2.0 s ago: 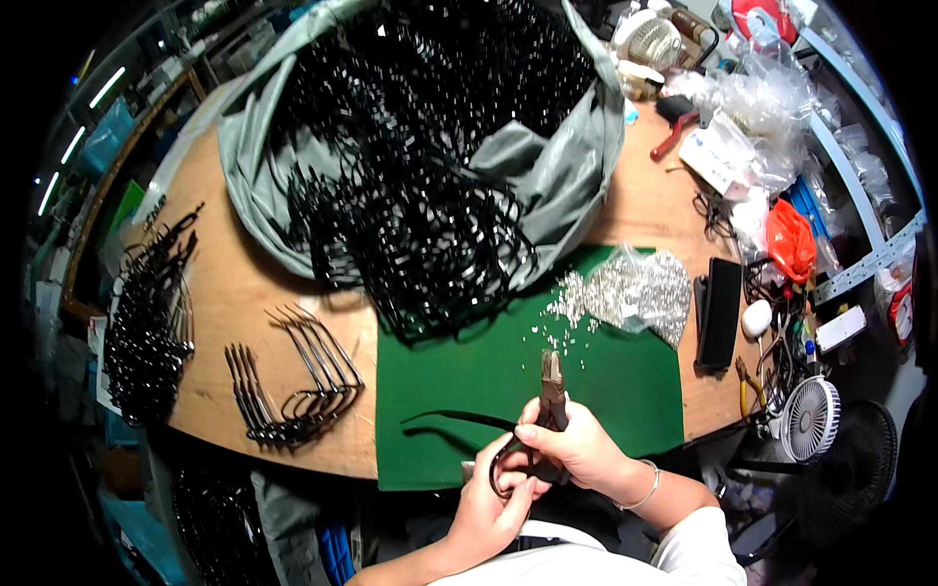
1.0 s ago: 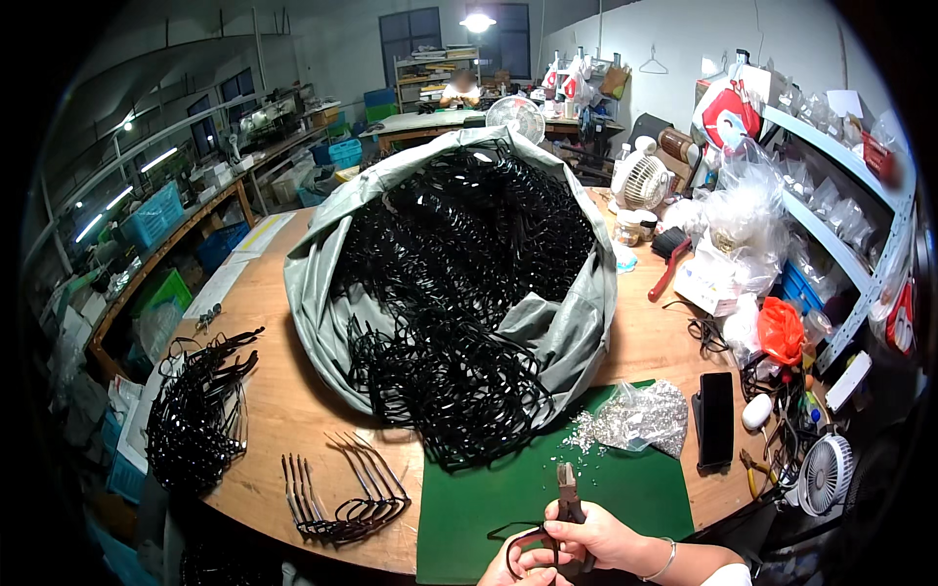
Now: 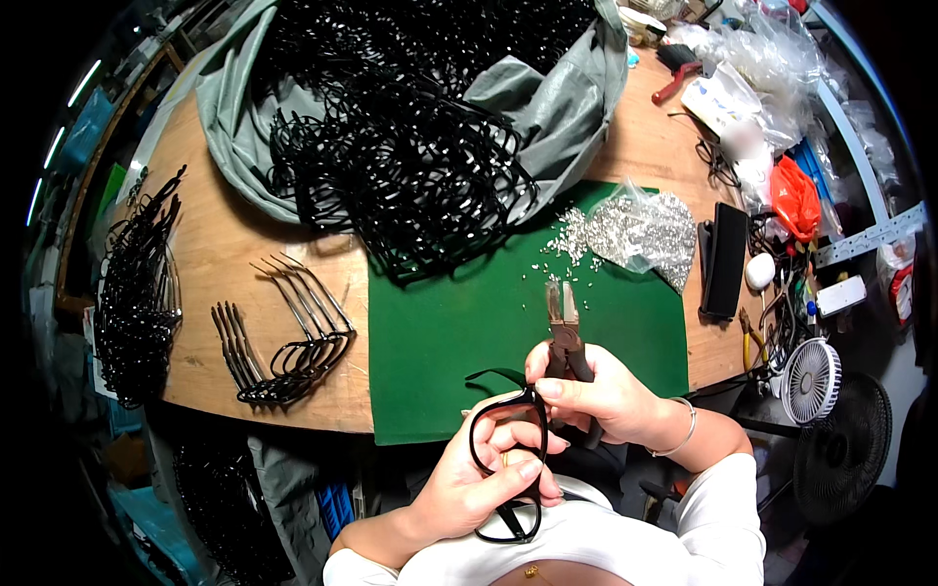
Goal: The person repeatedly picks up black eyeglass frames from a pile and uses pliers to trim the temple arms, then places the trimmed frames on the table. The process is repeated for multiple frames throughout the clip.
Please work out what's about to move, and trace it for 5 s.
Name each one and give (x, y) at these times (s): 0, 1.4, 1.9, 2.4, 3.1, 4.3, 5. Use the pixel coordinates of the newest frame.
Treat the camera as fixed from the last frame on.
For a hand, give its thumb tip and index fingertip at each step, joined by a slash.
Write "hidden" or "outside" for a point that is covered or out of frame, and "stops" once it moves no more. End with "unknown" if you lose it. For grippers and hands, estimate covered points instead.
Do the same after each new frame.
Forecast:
dark-handled pliers: (566, 346) (577, 426) (575, 425) (603, 367) (601, 352) hidden (622, 389)
black eyeglass frame: (510, 454) (498, 456) (509, 458) (505, 451) (324, 320) hidden hidden
nested stack of black eyeglass frames: (286, 356) (286, 356) (286, 356) (286, 356) (286, 356) (157, 280) hidden
left hand: (532, 463)/(531, 396) (515, 487)/(529, 433) (527, 486)/(537, 430) (525, 468)/(532, 405) (351, 351)/(336, 318) (170, 275)/(169, 276) (386, 367)/(362, 352)
right hand: (542, 379)/(527, 380) (573, 449)/(559, 429) (575, 447)/(593, 427) (577, 385)/(581, 377) (577, 373)/(582, 368) (575, 379)/(572, 371) (597, 380)/(592, 374)

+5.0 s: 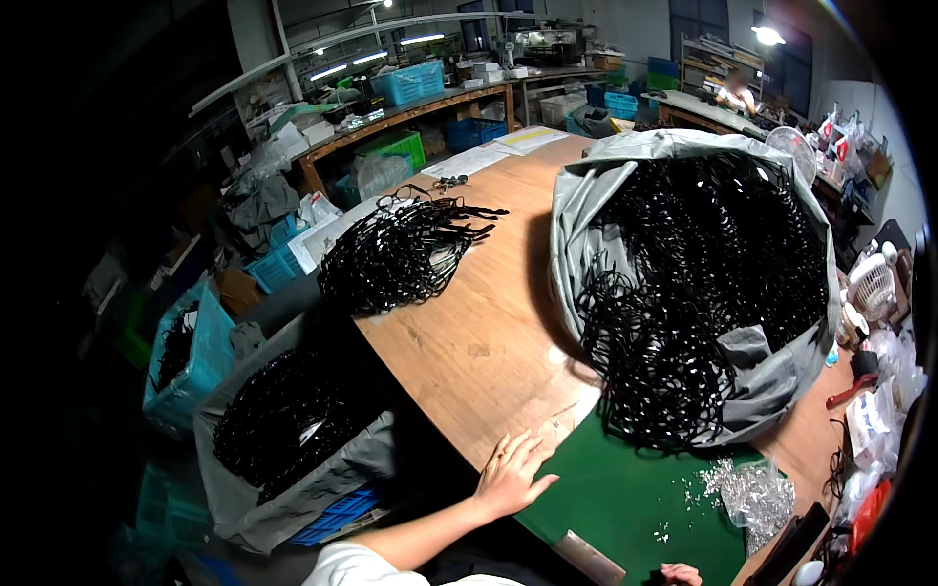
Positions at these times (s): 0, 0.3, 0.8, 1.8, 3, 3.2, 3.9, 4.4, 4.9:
dark-handled pliers: (671, 582) (681, 584) outside outside (605, 576) (618, 570) (649, 567) outside (639, 559)
black eyeglass frame: hidden hidden hidden hidden hidden hidden (654, 403) (679, 383) (622, 466)
left hand: (547, 464)/(543, 443) (547, 461)/(543, 449) (550, 466)/(558, 444) (559, 476)/(562, 470) outside outside (657, 429)/(670, 416) (699, 388)/(690, 386) (603, 503)/(602, 477)
right hand: (664, 565)/(663, 560) (669, 579)/(668, 574) outside/(662, 577) (637, 576)/(649, 570) (591, 575)/(590, 568) (605, 570)/(604, 561) (630, 561)/(636, 559) outside/(633, 577) (645, 571)/(664, 538)

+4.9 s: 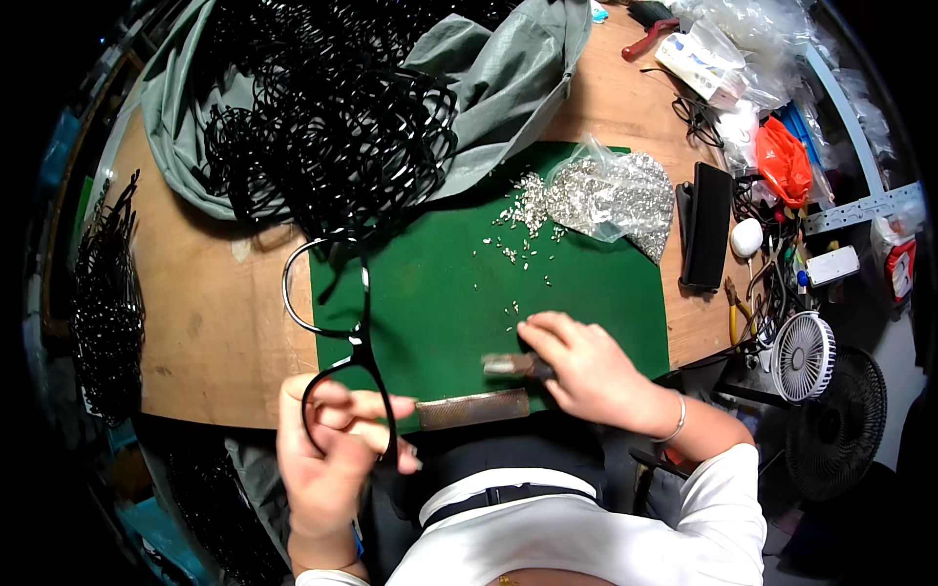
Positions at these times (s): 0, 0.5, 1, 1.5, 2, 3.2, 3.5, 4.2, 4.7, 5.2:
dark-handled pliers: (528, 366) (516, 303) (510, 306) (545, 367) (511, 345) (528, 416) (526, 416) (506, 298) (528, 369) (505, 352)
black eyeglass frame: (349, 349) (378, 341) (396, 344) (400, 334) (408, 321) (416, 333) (418, 335) (432, 390) (452, 424) (466, 434)
left hand: (369, 423)/(343, 384) (455, 425)/(342, 350) (482, 424)/(383, 351) (500, 401)/(393, 350) (498, 417)/(390, 325) (477, 440)/(398, 328) (479, 437)/(398, 328) (483, 478)/(436, 398) (485, 445)/(456, 400) (499, 456)/(477, 406)
right hand: (549, 368)/(532, 324) (538, 316)/(530, 301) (533, 318)/(535, 305) (494, 392)/(504, 375) (487, 399)/(489, 404) (518, 456)/(535, 448) (511, 456)/(522, 434) (524, 316)/(524, 301) (508, 387)/(500, 366) (477, 397)/(485, 400)

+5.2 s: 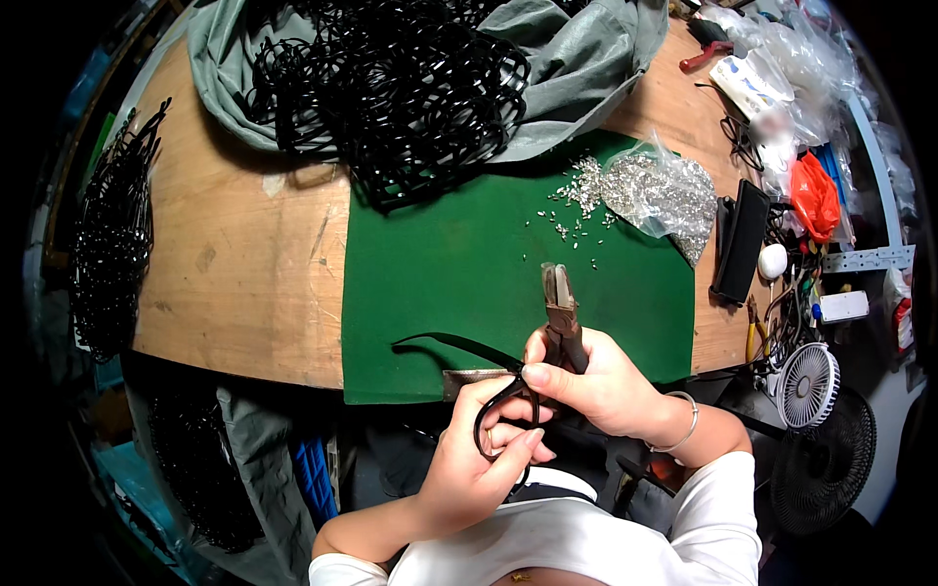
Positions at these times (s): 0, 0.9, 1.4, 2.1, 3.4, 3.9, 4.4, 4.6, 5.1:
dark-handled pliers: (563, 324) (566, 422) (567, 410) (566, 401) (560, 362) (563, 306) (606, 335) (604, 367) (591, 351)
black eyeglass frame: (504, 407) (485, 460) (496, 459) (497, 459) (262, 320) stops
black eyeglass frame: hidden hidden hidden hidden (525, 297) (421, 315) (441, 308) (448, 313) (466, 295)
left hand: (533, 436)/(517, 379) (509, 484)/(517, 436) (518, 474)/(522, 422) (514, 471)/(522, 416) (412, 279)/(410, 295) (498, 429)/(371, 312) (529, 399)/(442, 314) (544, 398)/(450, 325) (550, 403)/(454, 309)
right hand: (529, 366)/(531, 372) (561, 457)/(567, 435) (559, 445)/(581, 425) (560, 437)/(561, 415) (588, 362)/(580, 318) (569, 325)/(571, 310) (563, 365)/(569, 350) (544, 386)/(556, 372) (550, 391)/(554, 390)

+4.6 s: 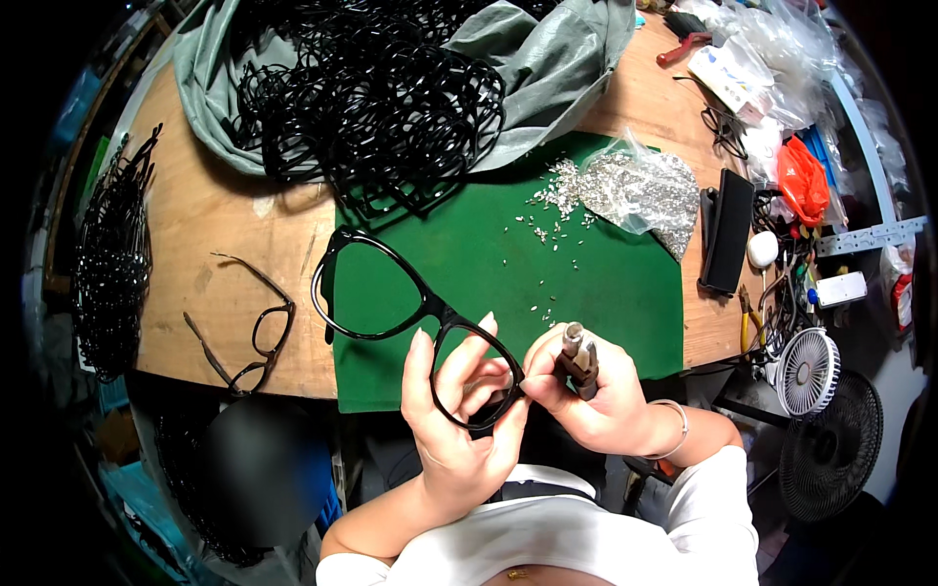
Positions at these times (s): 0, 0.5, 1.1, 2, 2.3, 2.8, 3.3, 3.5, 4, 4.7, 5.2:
dark-handled pliers: (580, 365) (563, 350) (570, 366) (557, 402) (545, 415) (557, 300) (550, 362) (541, 363) (535, 329) (543, 431) (554, 361)
black eyeglass frame: (425, 321) (437, 305) (413, 315) (447, 306) (447, 314) (454, 359) (473, 395) (475, 398) (474, 443) (464, 463) (473, 459)
left hand: (525, 398)/(423, 332) (529, 402)/(426, 317) (501, 435)/(397, 312) (506, 424)/(433, 307) (512, 436)/(432, 324) (507, 448)/(443, 359) (504, 426)/(478, 379) (513, 432)/(484, 381) (509, 469)/(496, 393) (488, 496)/(493, 440) (499, 480)/(509, 422)
right hand: (522, 387)/(534, 372) (523, 390)/(530, 389) (551, 418)/(544, 400) (548, 437)/(561, 435) (540, 454)/(556, 434) (562, 321)/(567, 308) (527, 378)/(525, 359) (500, 381)/(508, 372) (502, 388)/(508, 383) (540, 460)/(557, 439) (548, 395)/(557, 378)

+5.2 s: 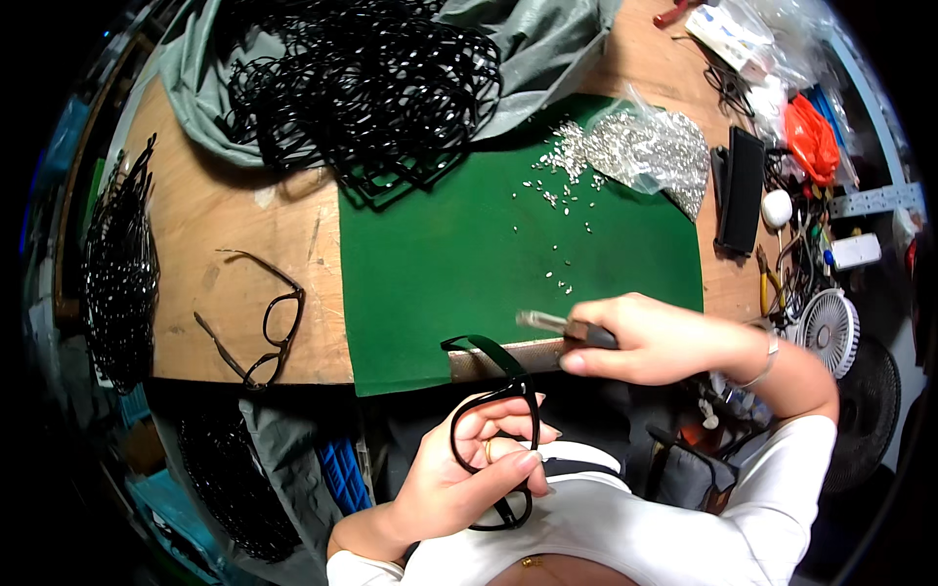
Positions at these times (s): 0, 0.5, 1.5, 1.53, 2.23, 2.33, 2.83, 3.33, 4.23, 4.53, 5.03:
dark-handled pliers: (577, 331) (570, 324) (564, 344) (574, 339) (577, 297) (598, 313) (571, 307) (600, 366) (577, 354) (571, 293) (584, 316)
black eyeglass frame: (497, 438) (259, 299) stops
black eyeglass frame: hidden hidden (470, 151) (442, 187) (438, 302) (446, 297) (465, 283) (444, 299) (459, 297) (454, 338) (495, 376)
left hand: (525, 460)/(533, 397) (292, 314)/(279, 291) (391, 138)/(421, 154) (360, 183)/(398, 189) (519, 410)/(422, 307) (533, 387)/(439, 303) (549, 382)/(456, 290) (522, 429)/(417, 293) (525, 409)/(438, 287) (514, 419)/(449, 352) (526, 409)/(505, 363)
right hand: (572, 367)/(581, 349) (560, 348)/(563, 327) (582, 349)/(585, 299) (587, 351)/(590, 300) (576, 319)/(578, 302) (565, 352)/(570, 335) (545, 361)/(552, 362) (582, 413)/(571, 393) (569, 388)/(574, 368) (584, 308)/(586, 293) (566, 344)/(567, 322)

